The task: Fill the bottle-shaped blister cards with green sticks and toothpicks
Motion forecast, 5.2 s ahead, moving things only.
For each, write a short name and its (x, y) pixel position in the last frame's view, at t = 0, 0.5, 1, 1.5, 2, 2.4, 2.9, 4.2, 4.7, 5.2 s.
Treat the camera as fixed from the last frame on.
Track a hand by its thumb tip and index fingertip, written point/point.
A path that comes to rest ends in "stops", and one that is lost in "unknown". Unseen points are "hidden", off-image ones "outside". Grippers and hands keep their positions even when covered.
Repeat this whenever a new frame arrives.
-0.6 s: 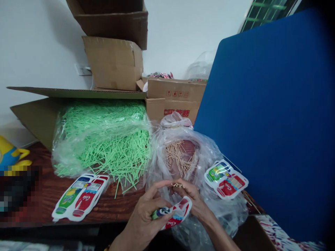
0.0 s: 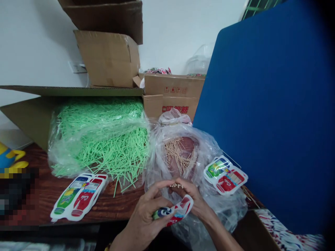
bottle-shaped Sprite/Cola card: (174, 211) (176, 211) (176, 210) (162, 215) (161, 213) (164, 205) (164, 198) (168, 189) (223, 176) (224, 176)
bunch of toothpicks: (176, 185) (176, 187) (175, 187) (184, 172) (178, 177) (174, 180) (170, 189) hidden hidden hidden
left hand: (173, 212)/(176, 214) (175, 213)/(180, 214) (174, 210)/(180, 211) (166, 202)/(168, 204) (165, 199)/(167, 198) (167, 196)/(167, 193) (167, 189)/(165, 188) (167, 189)/(164, 181) (162, 195)/(162, 185) (73, 198)/(73, 193)
right hand: (173, 189)/(169, 191) (171, 193)/(168, 194) (171, 195)/(166, 192) (184, 169)/(181, 168) (173, 177)/(170, 175) (175, 173)/(170, 164) (168, 194)/(166, 183) (181, 187)/(182, 187) (236, 170)/(237, 170) (159, 169)/(156, 170)

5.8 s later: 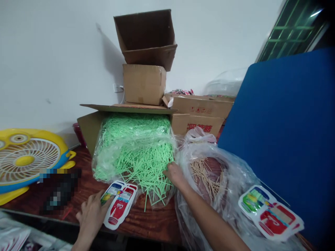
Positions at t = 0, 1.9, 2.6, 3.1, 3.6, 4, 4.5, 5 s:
bottle-shaped Sprite/Cola card: (118, 202) (137, 232) (137, 241) (138, 241) (144, 246) (149, 249) outside outside
bunch of green sticks: hidden hidden hidden (162, 178) (167, 182) (171, 186) (177, 185) (166, 213)
left hand: (109, 195)/(103, 191) (135, 221)/(129, 216) (136, 228)/(131, 223) (137, 230)/(132, 224) (141, 229)/(138, 227) (144, 233)/(142, 230) (157, 234)/(156, 241) (158, 250)/outside
right hand: (167, 172)/(168, 169) (163, 172)/(162, 177) (163, 167)/(164, 171) (159, 176)/(159, 177) unknown

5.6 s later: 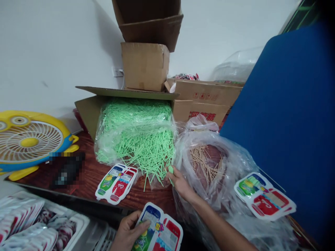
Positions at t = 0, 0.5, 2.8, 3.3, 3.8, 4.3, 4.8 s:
bottle-shaped Sprite/Cola card: (158, 232) (159, 227) (210, 202) (210, 201) (208, 207) (206, 213) (202, 213)
bunch of green sticks: (171, 171) hidden (203, 194) (204, 191) (201, 191) (196, 197) (192, 198)
left hand: (151, 220)/(149, 223) (154, 211)/(154, 217) unknown

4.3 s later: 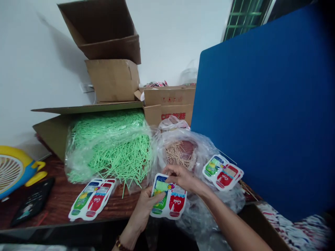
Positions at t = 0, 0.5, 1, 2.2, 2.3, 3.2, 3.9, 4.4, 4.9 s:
bottle-shaped Sprite/Cola card: (169, 197) (165, 198) (161, 209) (159, 204) (159, 205) (156, 208) stops
left hand: (166, 191)/(168, 187) (167, 192)/(164, 181) (165, 200)/(164, 201) (161, 198)/(159, 202) (160, 198)/(158, 203) (157, 199)/(156, 203) (159, 199)/(158, 203) (158, 200)/(156, 204) (159, 201)/(157, 206)
right hand: (166, 180)/(163, 177) (169, 181)/(171, 184) (165, 194)/(167, 195) (186, 155)/(189, 157) (185, 156)/(189, 156) unknown

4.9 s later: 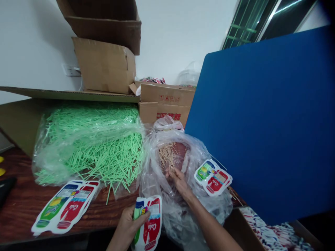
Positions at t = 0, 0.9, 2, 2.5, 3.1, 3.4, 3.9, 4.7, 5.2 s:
bottle-shaped Sprite/Cola card: (148, 222) (152, 229) (148, 212) (148, 206) (146, 204) (146, 204) (154, 202) (210, 180) (210, 180)
bunch of toothpicks: (171, 169) (166, 184) (152, 200) (154, 195) (151, 193) (153, 193) hidden hidden hidden
left hand: (151, 212)/(148, 217) (155, 217)/(156, 219) (151, 203)/(153, 199) (149, 201)/(147, 193) (150, 198)/(150, 193) (149, 198)/(149, 196) (157, 199)/(156, 194) (111, 200)/(112, 192) (55, 209)/(51, 202)
right hand: (169, 171)/(166, 172) (165, 182)/(162, 181) (157, 193)/(150, 184) (151, 206)/(150, 194) (152, 202)/(151, 196) (153, 203)/(154, 198) (165, 198)/(164, 197) (210, 171)/(213, 166) (132, 171)/(130, 175)

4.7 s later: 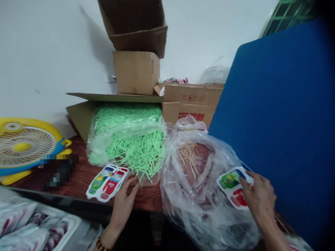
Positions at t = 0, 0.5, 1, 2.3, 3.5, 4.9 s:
bottle-shaped Sprite/Cola card: (107, 183) (107, 183) (107, 183) (107, 183) (103, 181) (127, 215)
left hand: (138, 183)/(138, 178) (100, 182)/(97, 176) (108, 180)/(107, 174) (103, 175)/(99, 171) (100, 173)/(97, 174) (126, 199)/(128, 200)
right hand: (238, 176)/(242, 172) (154, 163)/(152, 167) (143, 169)/(143, 165) (140, 162)/(136, 164) (150, 157)/(148, 157) (151, 167)/(148, 169)

